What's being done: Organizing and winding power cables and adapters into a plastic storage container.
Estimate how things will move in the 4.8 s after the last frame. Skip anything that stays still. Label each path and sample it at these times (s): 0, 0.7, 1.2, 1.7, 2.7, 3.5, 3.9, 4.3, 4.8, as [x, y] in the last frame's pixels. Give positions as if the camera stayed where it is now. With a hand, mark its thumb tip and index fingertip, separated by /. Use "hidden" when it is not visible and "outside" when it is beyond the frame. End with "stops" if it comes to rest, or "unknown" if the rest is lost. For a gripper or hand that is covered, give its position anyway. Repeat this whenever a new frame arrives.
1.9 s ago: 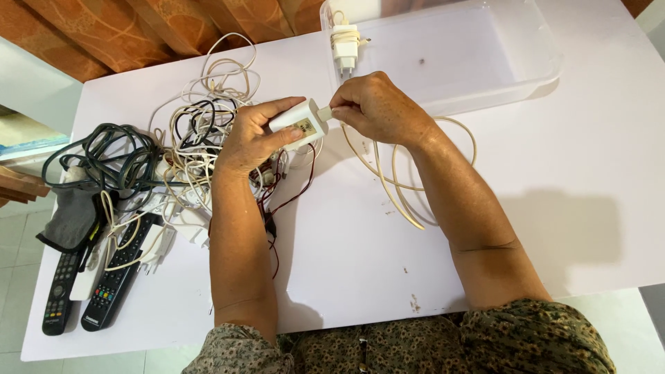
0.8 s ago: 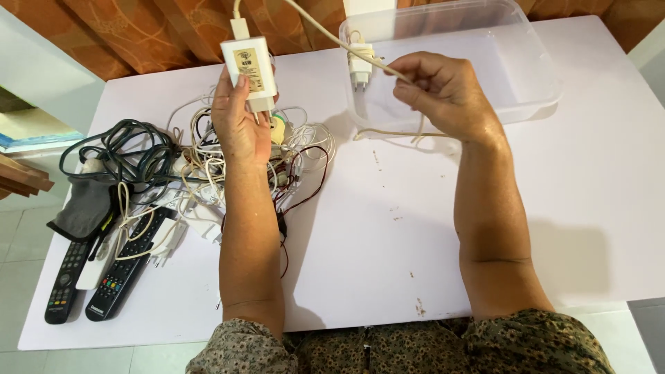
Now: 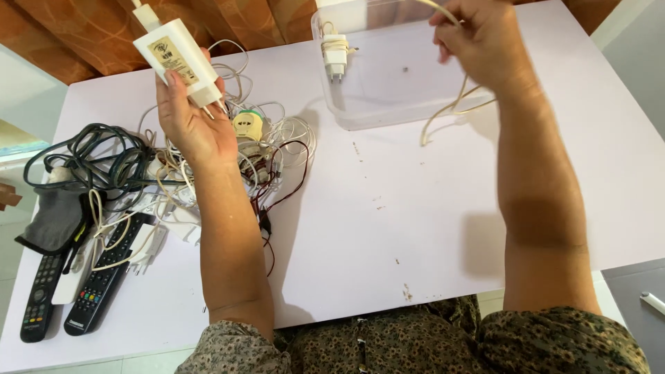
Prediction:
white charger with cream cable: [179, 60] [180, 10] [145, 29] [218, 44] [253, 58] [284, 56] [299, 59] [310, 67] [300, 79]
left hand: [171, 74]/[174, 52] [168, 13]/outside [142, 33]/[135, 24] [217, 45]/[218, 33] [245, 63]/[250, 46] [290, 65]/[274, 45] [282, 66]/[293, 63] [284, 83]/[296, 78] [282, 82]/[288, 76]
right hand: [446, 25]/[440, 28] [444, 26]/[446, 18] [453, 25]/[447, 40] [430, 31]/[433, 39] [323, 73]/[320, 47] [297, 79]/[292, 42] [308, 77]/[302, 48] [322, 81]/[311, 51] [312, 89]/[296, 50]

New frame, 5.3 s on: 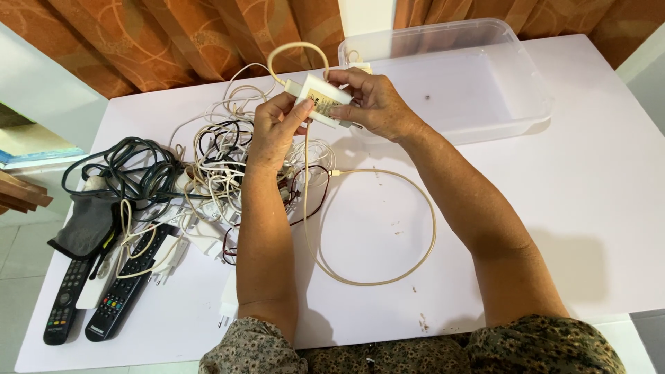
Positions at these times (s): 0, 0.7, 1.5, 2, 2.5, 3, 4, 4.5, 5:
white charger with cream cable: [323, 101] [289, 76] [317, 111] [327, 118] [325, 118] [322, 95] [308, 83] [333, 99] [343, 113]
left hand: [308, 103]/[312, 106] [278, 85]/[275, 81] [300, 98]/[308, 97] [305, 110]/[312, 105] [299, 112]/[308, 105] [302, 104]/[303, 94] [300, 93]/[289, 81] [315, 107]/[310, 93] [321, 117]/[319, 102]
right hand: [332, 112]/[327, 75] [309, 173]/[301, 150] [344, 93]/[347, 95] [356, 90]/[354, 88] [364, 75]/[367, 73] [343, 103]/[339, 99] [338, 148]/[336, 147] [362, 56]/[367, 56] [359, 63]/[361, 64]

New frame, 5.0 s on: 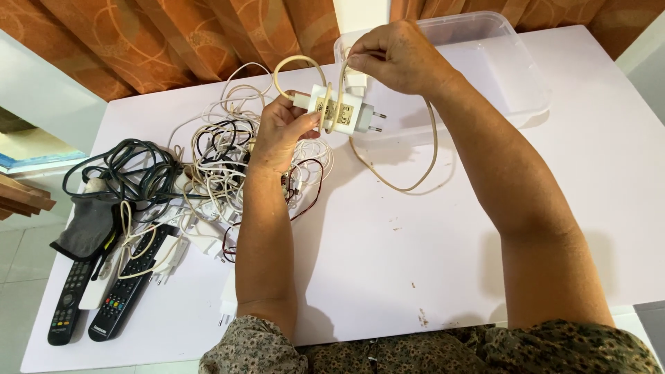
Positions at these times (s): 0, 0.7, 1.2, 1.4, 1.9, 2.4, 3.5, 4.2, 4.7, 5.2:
white charger with cream cable: [337, 110] [340, 105] [304, 64] [312, 70] [310, 76] [344, 106] [361, 120] [350, 103] [338, 80] [342, 93]
left hand: [315, 115]/[313, 101] [315, 111]/[314, 96] [295, 86]/[283, 78] [305, 90]/[291, 78] [306, 91]/[292, 81] [325, 107]/[323, 105] [341, 120]/[340, 114] [330, 109]/[328, 98] [330, 99]/[313, 80] [324, 97]/[320, 85]
right hand: [351, 60]/[354, 61] [351, 77]/[343, 75] [351, 126]/[352, 109] [346, 140]/[350, 129] [351, 151]/[346, 136] [353, 66]/[357, 61] [386, 74]/[386, 68] [372, 101]/[367, 95] [350, 142]/[346, 127] [365, 109]/[369, 112]

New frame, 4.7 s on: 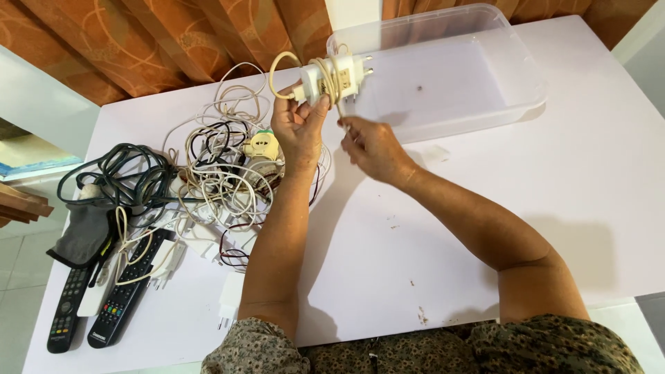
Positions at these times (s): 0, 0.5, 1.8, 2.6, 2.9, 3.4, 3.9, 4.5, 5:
white charger with cream cable: [330, 79] [335, 92] [344, 108] [341, 114] [329, 99] [330, 96] [339, 103] [342, 114] [339, 108]
left hand: [323, 98]/[305, 79] [317, 97]/[312, 84] [327, 101]/[331, 80] [317, 106]/[335, 85] [302, 96]/[320, 82] [310, 93]/[314, 77] [323, 98]/[325, 80] [331, 104]/[336, 90] [320, 97]/[323, 83]
right hand: [344, 141]/[340, 126] [358, 108]/[362, 111] [353, 90]/[354, 89] [353, 85]/[351, 80] [353, 100]/[346, 94] [339, 140]/[332, 129] [358, 139]/[351, 124] [349, 119]/[351, 100] [337, 208]/[320, 199]

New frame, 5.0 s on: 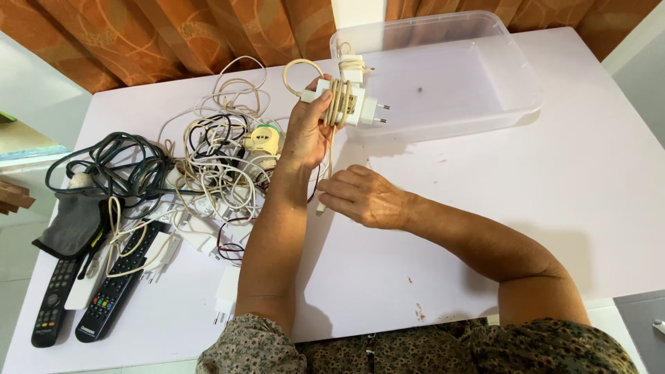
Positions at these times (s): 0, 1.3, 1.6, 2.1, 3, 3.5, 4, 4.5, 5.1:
white charger with cream cable: [344, 104] [339, 101] [339, 102] [349, 126] [345, 134] [340, 133] [340, 135] [340, 135] [346, 123]
left hand: [325, 93]/[328, 79] [322, 95]/[320, 75] [327, 93]/[324, 77] [342, 110]/[340, 92] [344, 145]/[350, 95] [335, 130]/[348, 95] [339, 138]/[348, 102] [342, 149]/[341, 102] [345, 115]/[334, 67]
right hand: [339, 204]/[321, 195] [373, 100]/[371, 85] [361, 102]/[362, 74] [368, 96]/[375, 62] [368, 130]/[369, 120] [366, 137]/[363, 133] [367, 142]/[367, 130] [369, 147]/[372, 133] [371, 135]/[372, 127]

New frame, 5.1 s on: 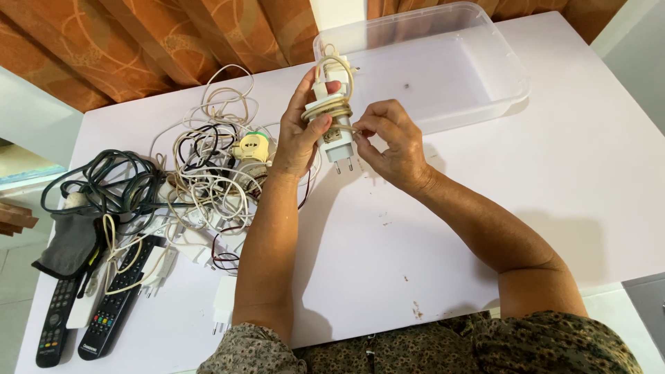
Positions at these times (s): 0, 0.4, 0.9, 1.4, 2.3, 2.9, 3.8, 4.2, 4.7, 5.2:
white charger with cream cable: [331, 124] [326, 123] [325, 119] [328, 118] [324, 109] [321, 112] [326, 112] [327, 109] [323, 109] [322, 112]
left hand: [329, 116]/[316, 68] [318, 105]/[318, 70] [310, 102]/[312, 69] [315, 114]/[316, 77] [335, 133]/[314, 77] [329, 137]/[317, 84] [332, 134]/[322, 84] [337, 126]/[322, 80] [323, 110]/[315, 84] [350, 134]/[321, 90]
right hand: [357, 134]/[357, 126] [348, 127]/[349, 114] [349, 119]/[345, 106] [350, 116]/[350, 106] [348, 125]/[350, 112] [342, 126]/[341, 112] [345, 125]/[349, 119] [349, 111]/[350, 103] [356, 112]/[344, 97] [361, 115]/[356, 107]

